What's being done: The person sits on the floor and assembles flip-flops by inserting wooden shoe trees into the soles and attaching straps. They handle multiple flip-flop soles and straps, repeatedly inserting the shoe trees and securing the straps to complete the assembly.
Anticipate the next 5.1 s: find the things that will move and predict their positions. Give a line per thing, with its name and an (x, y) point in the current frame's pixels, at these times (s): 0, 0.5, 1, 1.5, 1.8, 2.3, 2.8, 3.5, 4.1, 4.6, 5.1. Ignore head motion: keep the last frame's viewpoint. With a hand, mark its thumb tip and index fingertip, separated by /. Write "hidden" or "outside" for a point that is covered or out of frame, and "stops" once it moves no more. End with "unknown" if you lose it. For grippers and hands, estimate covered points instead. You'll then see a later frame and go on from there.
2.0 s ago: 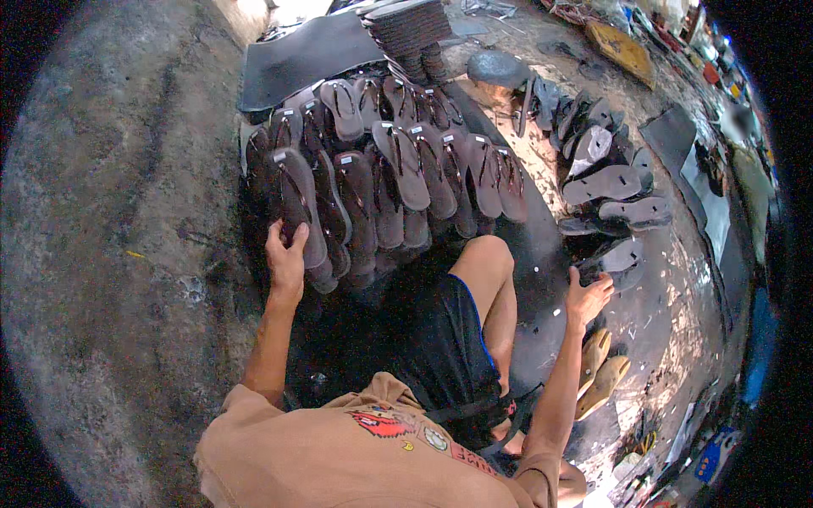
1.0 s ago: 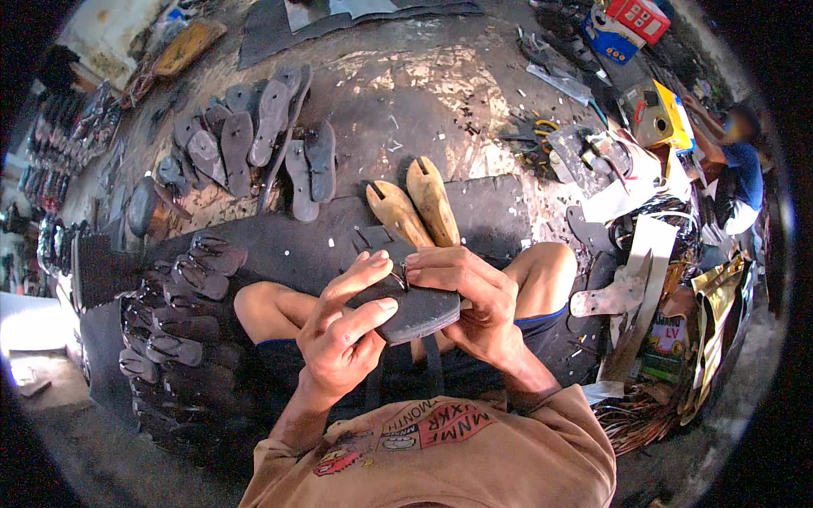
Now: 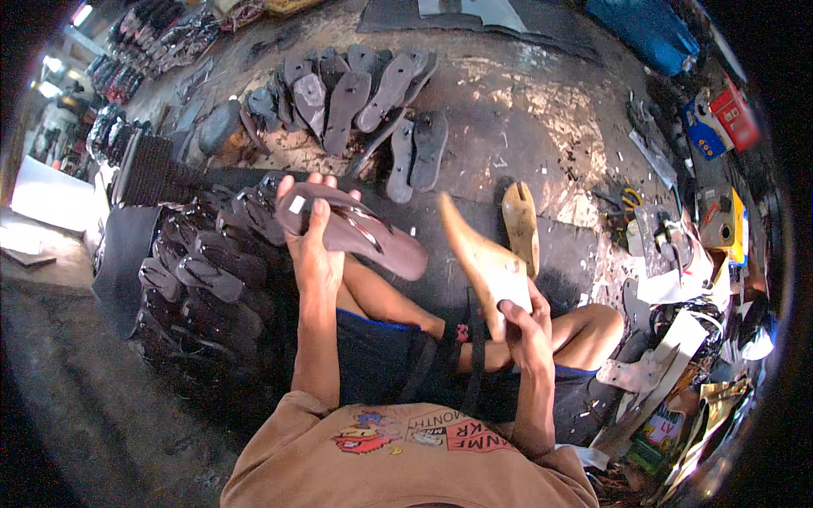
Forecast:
brown flip-flop: (353, 231) (336, 218) (383, 217) (417, 249) (452, 279) (459, 261) (456, 274) (424, 214) (484, 308) (185, 341) (190, 339)
brown flip-flop: (429, 151) (429, 151) (429, 151) (429, 151) (429, 151) (429, 151) (429, 151) (429, 151) (429, 151) (429, 151) (416, 229)
wooden shoe last with white dot: (486, 267) (422, 285) (410, 281) (420, 260) (413, 296) (446, 292) (486, 296) (438, 274) (491, 236) stops
left hand: (317, 201)/(291, 178) (332, 203)/(305, 171) (362, 200)/(367, 179) (389, 242)/(412, 233) (381, 269)/(426, 269) (443, 320)/(437, 271) (432, 305)/(439, 311) (391, 252)/(437, 249) (463, 354)/(492, 337) (206, 346)/(204, 343) (387, 254)/(365, 222)
right hand: (499, 301)/(500, 275) (458, 324)/(465, 284) (433, 336)/(455, 300) (421, 321)/(441, 284) (463, 302)/(444, 307) (456, 325)/(438, 306) (480, 361)/(469, 303) (431, 347)/(484, 272) (465, 274)/(481, 196) (452, 175)/(441, 157) (479, 278)/(485, 265)

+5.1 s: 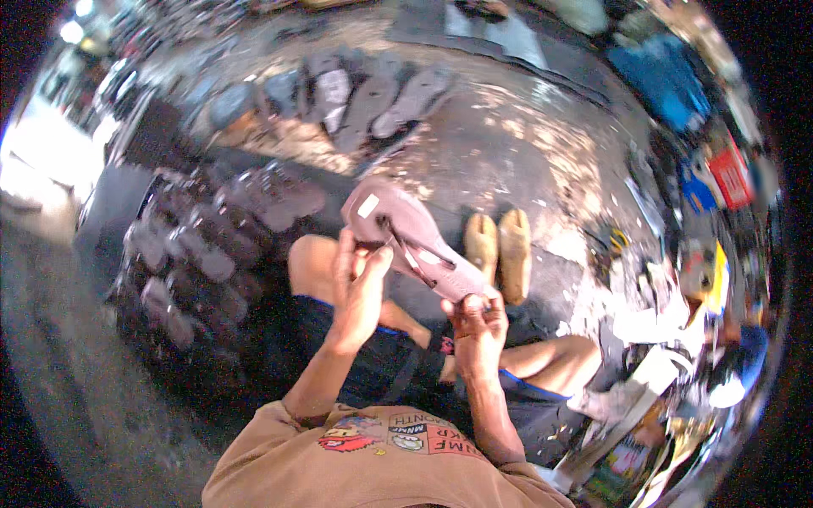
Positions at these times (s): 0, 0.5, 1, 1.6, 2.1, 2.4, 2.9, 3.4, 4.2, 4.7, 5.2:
brown flip-flop: (413, 241) (445, 285) (445, 285) (442, 349) (436, 349) (386, 244) (372, 224) (391, 206) (450, 285) (467, 279) (457, 285)
wooden shoe last: (514, 254) (514, 254) (514, 254) (514, 254) (514, 254) (522, 260) (514, 267) (425, 279) (416, 306) (450, 300) (475, 306)
left hand: (393, 259)/(375, 224) (464, 297)/(466, 278) (436, 296)/(458, 289) (435, 333)/(462, 335) (431, 348)/(457, 349) (383, 223)/(371, 197) (356, 168)/(363, 154) (394, 191)/(394, 165) (398, 295)/(429, 297) (463, 334)/(445, 282) (441, 309)/(424, 323)
right hand: (473, 296)/(480, 285) (460, 312)/(476, 298) (521, 291)/(524, 264) (469, 330)/(468, 317) (461, 318)/(452, 297) (484, 272)/(500, 260) (519, 301)/(528, 274) (441, 344)/(458, 299) (452, 320)/(430, 322) (443, 335)/(428, 322) (464, 376)/(463, 319)

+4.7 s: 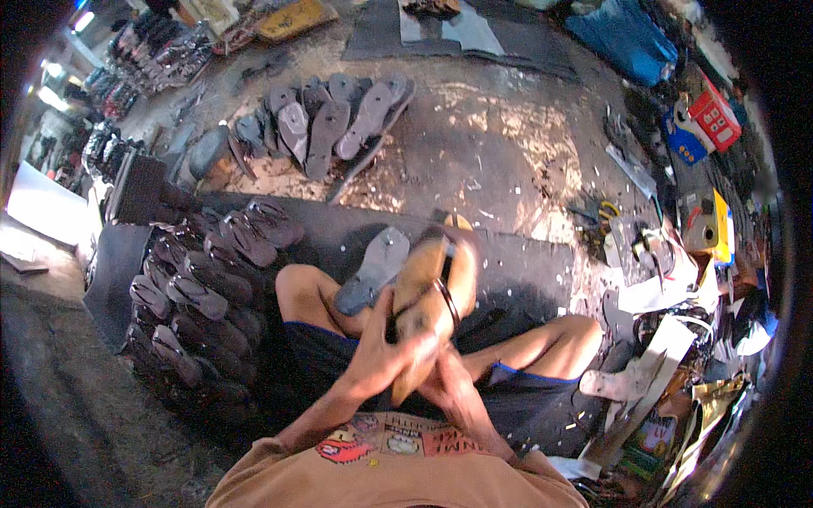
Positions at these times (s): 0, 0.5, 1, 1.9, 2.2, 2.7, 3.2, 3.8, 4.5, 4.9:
brown flip-flop: (438, 279) (424, 288) (432, 260) (368, 340) (179, 336) (196, 328) stops
brown flip-flop: (373, 269) (373, 269) (373, 269) (373, 269) (378, 271) (370, 267) (430, 289) (427, 316) (366, 257) (327, 228)
wooden shoe last: (432, 302) (458, 304) (446, 280) (522, 254) (522, 254) (522, 254) (522, 254) (522, 254) (514, 251) (411, 309)
left hand: (432, 334)/(413, 286) (410, 314)/(401, 329) (404, 316)/(425, 294) (342, 369)/(337, 343) (202, 353)/(188, 351) (353, 263)/(334, 238) (428, 302)/(407, 291) (408, 325)/(423, 305) (354, 220)/(350, 192) (315, 197)/(310, 172)
right hand: (428, 337)/(413, 328) (445, 375)/(442, 319) (420, 358)/(482, 281) (412, 335)/(411, 272) (381, 284)/(401, 270) (397, 327)/(389, 314) (426, 314)/(439, 295) (448, 325)/(434, 281) (512, 265)/(538, 247) (449, 365)/(440, 311)

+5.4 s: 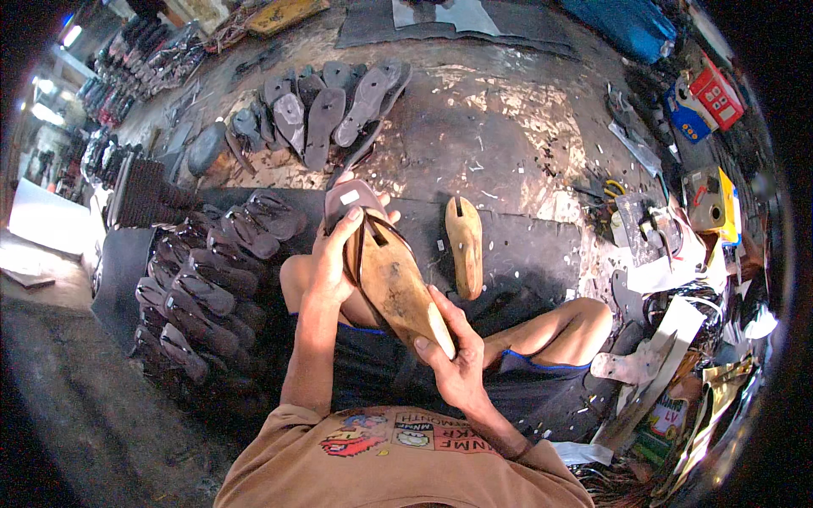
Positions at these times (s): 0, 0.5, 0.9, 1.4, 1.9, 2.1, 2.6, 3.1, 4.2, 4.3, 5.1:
brown flip-flop: (356, 216) (381, 253) (429, 282) (453, 274) (425, 273) (417, 303) (400, 242) (349, 262) (186, 346) stops
wooden shoe last: (400, 286) (401, 272) (403, 311) (446, 298) (464, 289) (467, 317) (409, 255) (449, 228) (470, 255) stops
brown flip-flop: (360, 147) (360, 147) (360, 147) (360, 147) (360, 147) (360, 147) (360, 147) (360, 147) (360, 147) (360, 147) (412, 142)
left hand: (351, 208)/(351, 179) (348, 258)/(381, 236) (367, 294)/(406, 295) (441, 322)/(423, 279) (415, 300)/(410, 308) (406, 332)/(421, 327) (385, 292)/(392, 266) (347, 307)/(329, 283) (206, 417)/(192, 420) (191, 400)/(177, 401) (235, 166)/(224, 168)
right hand: (421, 343)/(434, 292) (413, 334)/(422, 288) (439, 313)/(424, 328) (441, 331)/(424, 322) (449, 360)/(438, 308) (479, 383)/(447, 330) (399, 322)/(448, 253) (415, 281)/(439, 218) (474, 196)/(475, 178) (465, 184)/(468, 169) (437, 149)/(435, 150)

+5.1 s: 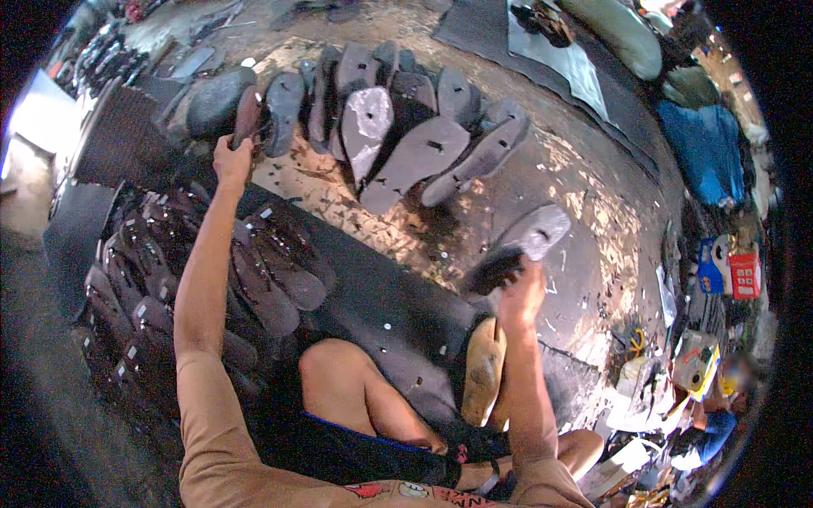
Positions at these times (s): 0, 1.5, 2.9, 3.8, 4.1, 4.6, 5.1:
brown flip-flop: (518, 249) (487, 129) (610, 292) (645, 360) (515, 422) (496, 496) (481, 474)
bunch of dark flip-flops: (396, 127) (382, 140) (536, 295) (533, 283) stops
left hand: (255, 139)/(239, 134) (263, 100)/(273, 106) (463, 238)/(429, 216) (425, 376)/(421, 340) (514, 487)/(537, 452) outside (482, 497)/(496, 489)
right hand: (529, 256)/(524, 253) (501, 131)/(481, 132) (631, 340)/(631, 338) (634, 425)/(661, 417) (554, 463)/(577, 457) outside (493, 495)/(517, 481)

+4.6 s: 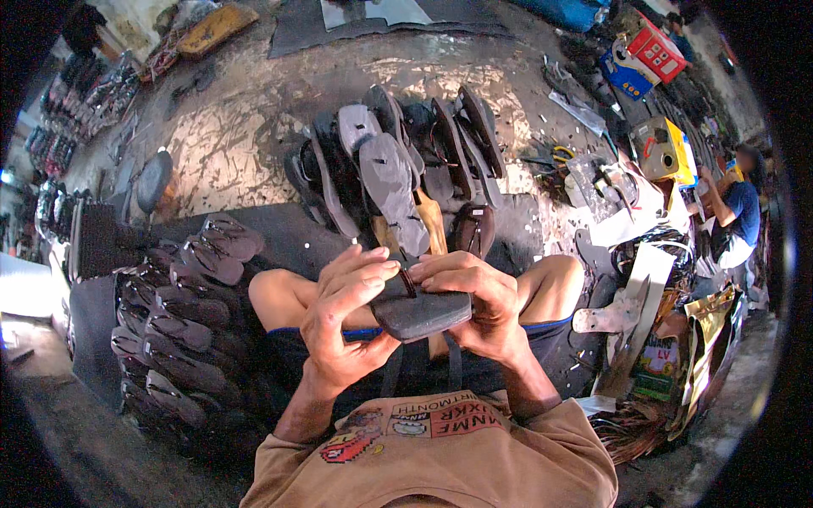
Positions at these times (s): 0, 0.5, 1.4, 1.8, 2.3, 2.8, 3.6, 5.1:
wooden shoe last with white dot: (387, 237) (387, 237) (424, 300) (337, 288) (337, 264) (368, 260) (410, 333) (400, 337)
brown flip-flop: (420, 311) (421, 312) (278, 241) (283, 232) (323, 230) (348, 248) (424, 276) (306, 266)
left hand: (416, 316)/(391, 282) (412, 321)/(405, 298) (233, 233)/(216, 214) (248, 231)/(241, 203) (296, 215)/(297, 191) (347, 269)/(366, 254) (389, 358)/(398, 308) (298, 283)/(332, 271)
right hand: (431, 310)/(428, 283) (432, 320)/(426, 283) (460, 318)/(446, 294) (393, 341)/(389, 289) (373, 306)/(379, 261) (393, 335)/(407, 292) (419, 351)/(394, 340) (412, 366)/(439, 289)

